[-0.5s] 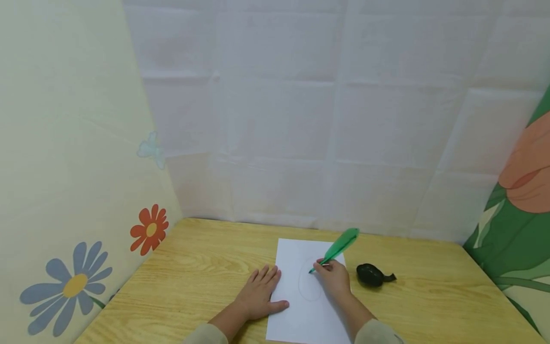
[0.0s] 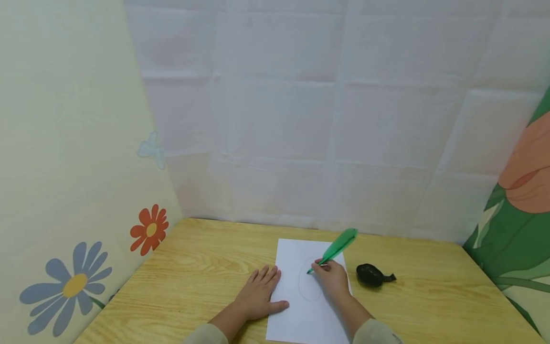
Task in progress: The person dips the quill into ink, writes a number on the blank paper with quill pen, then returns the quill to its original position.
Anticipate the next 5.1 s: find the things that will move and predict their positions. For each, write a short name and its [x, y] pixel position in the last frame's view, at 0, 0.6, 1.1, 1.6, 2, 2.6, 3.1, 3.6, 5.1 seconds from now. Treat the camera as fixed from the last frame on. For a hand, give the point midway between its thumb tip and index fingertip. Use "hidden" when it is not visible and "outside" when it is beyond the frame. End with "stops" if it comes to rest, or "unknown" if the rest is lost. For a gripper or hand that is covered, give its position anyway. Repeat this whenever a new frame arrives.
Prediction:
green feather quill pen: [333, 249] [331, 250] [329, 251] [328, 252] [327, 251] [329, 251] [334, 249] [341, 247] [383, 251]
right hand: [305, 264] [302, 265] [300, 266] [299, 266] [298, 267] [298, 266] [303, 263] [309, 260] [345, 259]

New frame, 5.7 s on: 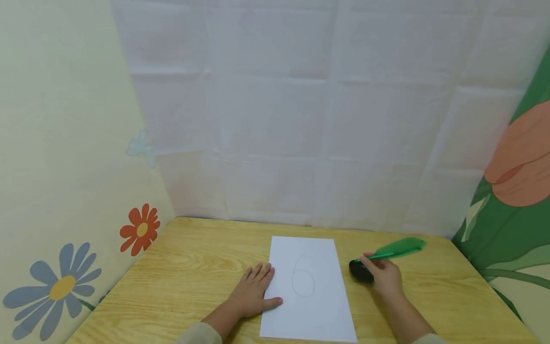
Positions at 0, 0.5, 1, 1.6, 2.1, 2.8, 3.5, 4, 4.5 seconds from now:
green feather quill pen: [389, 251] [393, 262] [388, 272] [384, 282] [391, 288] [390, 303] [392, 307] [396, 306] hidden
right hand: [354, 256] [358, 255] [358, 256] [368, 258] [380, 260] [375, 272] stops

